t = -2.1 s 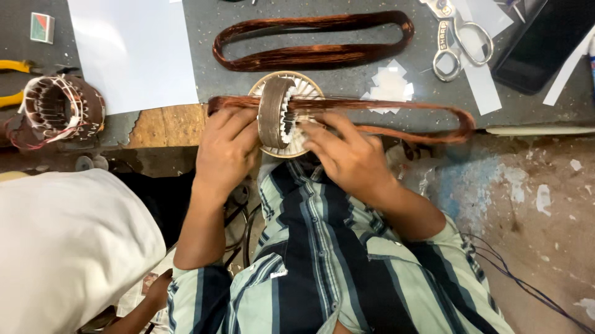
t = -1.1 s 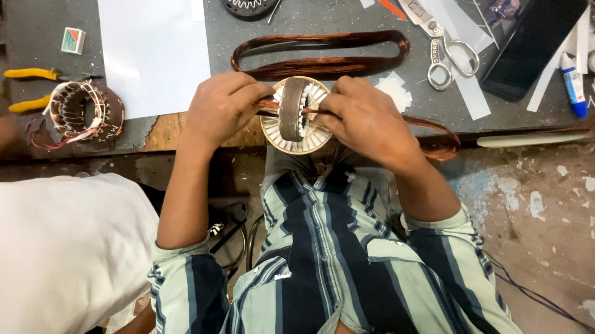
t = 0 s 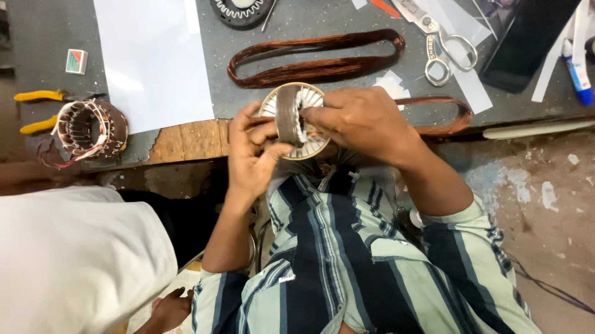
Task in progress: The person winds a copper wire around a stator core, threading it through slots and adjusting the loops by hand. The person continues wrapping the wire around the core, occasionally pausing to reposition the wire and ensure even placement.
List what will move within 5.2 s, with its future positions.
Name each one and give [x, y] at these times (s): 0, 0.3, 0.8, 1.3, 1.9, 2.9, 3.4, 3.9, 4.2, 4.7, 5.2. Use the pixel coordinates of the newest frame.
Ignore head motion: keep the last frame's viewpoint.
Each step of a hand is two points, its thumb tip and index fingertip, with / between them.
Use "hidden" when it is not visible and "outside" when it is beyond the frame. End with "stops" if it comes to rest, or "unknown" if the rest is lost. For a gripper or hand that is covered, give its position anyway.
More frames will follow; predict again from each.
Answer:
brown stator core with white slot liners: [290, 115] [288, 119] [280, 117] [280, 116] [278, 118] [276, 122] [280, 121] [283, 121] stops
copper wire coil: [367, 117] [368, 121] [382, 116] [381, 114] [379, 117] [373, 123] [372, 124] [381, 128] stops
left hand: [287, 144]/[258, 103] [264, 129]/[263, 103] [260, 112]/[260, 103] [256, 112]/[256, 106] [261, 114]/[257, 106] [259, 114]/[260, 105] [257, 116]/[259, 106] [263, 114]/[262, 108] [263, 118]/[264, 108] [254, 122]/[264, 109] [270, 113]/[268, 104]
right hand: [313, 126]/[309, 114] [313, 121]/[310, 111] [328, 103]/[330, 98] [319, 109]/[313, 100] [312, 105]/[322, 104] [312, 116]/[308, 105] [307, 122]/[312, 108] [314, 116]/[313, 104] [314, 117]/[314, 110] [315, 124]/[317, 112] [323, 118]/[318, 109]

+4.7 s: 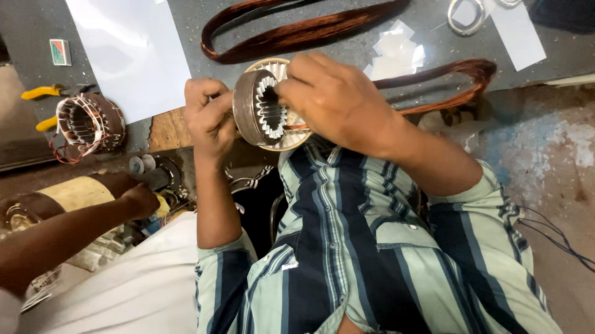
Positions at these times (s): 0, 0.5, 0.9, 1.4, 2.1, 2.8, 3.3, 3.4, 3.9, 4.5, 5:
brown stator core with white slot liners: [260, 108] [258, 106] [257, 106] [255, 107] [251, 104] [259, 106] [265, 106] [266, 105] [269, 99] stops
copper wire coil: [374, 98] [373, 95] [380, 93] [373, 93] [348, 83] [356, 83] [352, 82] [352, 82] [346, 81] [325, 86] [324, 87]
small white insulation paper piece: hidden hidden hidden hidden hidden [361, 105] [350, 122] [351, 121] [340, 122] [275, 78] hidden
left hand: [234, 107]/[239, 92] [245, 96]/[238, 87] [244, 95]/[239, 88] [245, 97]/[238, 89] [238, 95]/[232, 88] [247, 97]/[240, 90] [251, 97]/[246, 90] stops
right hand: [284, 105]/[284, 92] [292, 98]/[284, 87] [290, 100]/[289, 85] [293, 92]/[287, 85] [282, 153]/[280, 139] [367, 114]/[369, 103] [361, 124]/[351, 111] [357, 129]/[352, 111] [340, 117]/[338, 110] [285, 87]/[279, 80] [285, 94]/[277, 83]

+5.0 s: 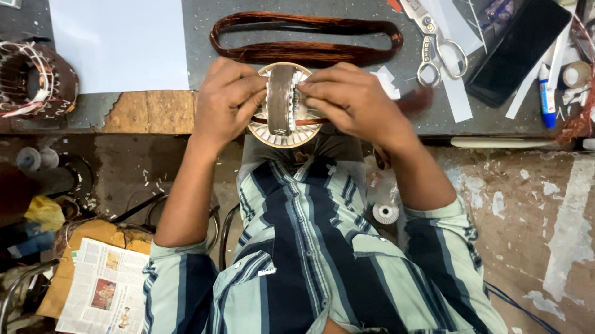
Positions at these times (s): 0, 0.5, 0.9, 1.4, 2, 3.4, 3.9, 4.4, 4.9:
brown stator core with white slot liners: [282, 100] [279, 102] [276, 105] [274, 104] [276, 103] [309, 93] [312, 92] [308, 87] [289, 94]
copper wire coil: [342, 105] [345, 107] [355, 103] [360, 111] [359, 106] [378, 90] [391, 87] [393, 87] [386, 110]
left hand: [265, 91]/[263, 83] [265, 92]/[265, 58] [264, 87]/[277, 65] [268, 82]/[277, 63] [271, 81]/[279, 62] [283, 107]/[291, 101] [296, 83]/[309, 52] [289, 65]/[285, 27] [296, 127]/[284, 74]
right hand: [307, 101]/[304, 89] [302, 96]/[309, 85] [302, 139]/[303, 115] [304, 134]/[297, 113] [303, 127]/[299, 100] [345, 91]/[326, 64] [348, 90]/[333, 74] [347, 85]/[336, 66] [343, 94]/[326, 73]

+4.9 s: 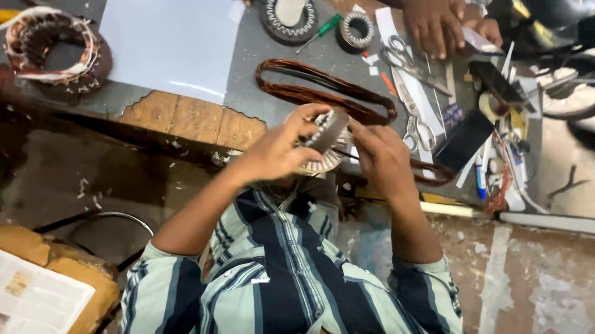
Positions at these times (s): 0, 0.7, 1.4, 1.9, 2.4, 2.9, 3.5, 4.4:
copper wire coil: [390, 162] [382, 176] [384, 172] [376, 172] [382, 185] [391, 165] [393, 169] [392, 150]
left hand: [322, 159]/[326, 115] [361, 152]/[389, 132] [407, 182]/[412, 179] [404, 191]/[408, 176] [330, 211]/[334, 209] [319, 160]/[335, 147] [320, 155]/[312, 101] [307, 129]/[308, 121]
right hand: [357, 143]/[351, 125] [425, 202]/[421, 192] [449, 227]/[436, 210] [399, 226]/[360, 203] [427, 196]/[415, 173] [326, 189]/[328, 171] [341, 182]/[343, 167] [331, 159]/[334, 149]

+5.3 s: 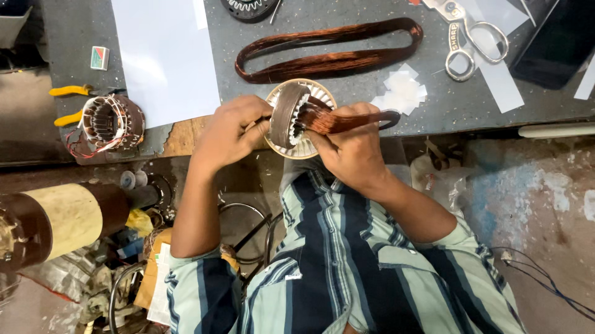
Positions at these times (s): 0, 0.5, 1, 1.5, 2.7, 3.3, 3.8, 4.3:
brown stator core with white slot liners: [289, 115] [279, 116] [272, 112] [272, 112] [267, 110] [270, 119] [266, 120] [271, 124]
copper wire coil: [335, 119] [326, 125] [318, 121] [318, 121] [311, 111] [308, 120] [293, 130] [299, 130]
small white insulation paper piece: hidden hidden [373, 126] [337, 161] [296, 126] hidden hidden hidden
left hand: [268, 125]/[269, 112] [259, 130]/[259, 116] [297, 190]/[300, 185] [330, 167]/[336, 151] [273, 120]/[272, 108] [273, 127]/[279, 107] [271, 122]/[280, 103] [272, 122]/[280, 109]
right hand: [308, 137]/[317, 127] [318, 164]/[311, 151] [375, 140]/[379, 136] [343, 169]/[345, 154] [302, 132]/[303, 119] [286, 186]/[292, 156] [321, 123]/[316, 108] [341, 127]/[333, 116]

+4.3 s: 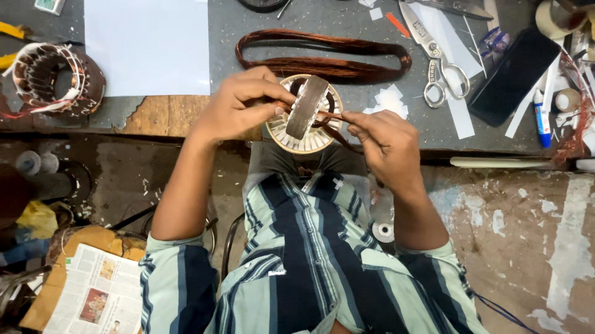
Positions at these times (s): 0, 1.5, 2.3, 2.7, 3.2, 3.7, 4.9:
brown stator core with white slot liners: [307, 108] [312, 107] [309, 105] [306, 111] [303, 112] [297, 111] [298, 127]
copper wire coil: [330, 121] [336, 119] [330, 123] [323, 127] [321, 128] [315, 128] [319, 142]
left hand: [280, 110]/[292, 99] [285, 116]/[295, 104] [291, 104]/[299, 89] [292, 98]/[297, 91] [291, 99]/[297, 90] [288, 95]/[292, 87] [335, 197]/[338, 182]
right hand: [351, 127]/[348, 115] [336, 131]/[337, 111] [328, 110]/[330, 101] [333, 109]/[338, 101] [330, 111]/[336, 101] [329, 112]/[334, 102] [373, 176]/[373, 172]

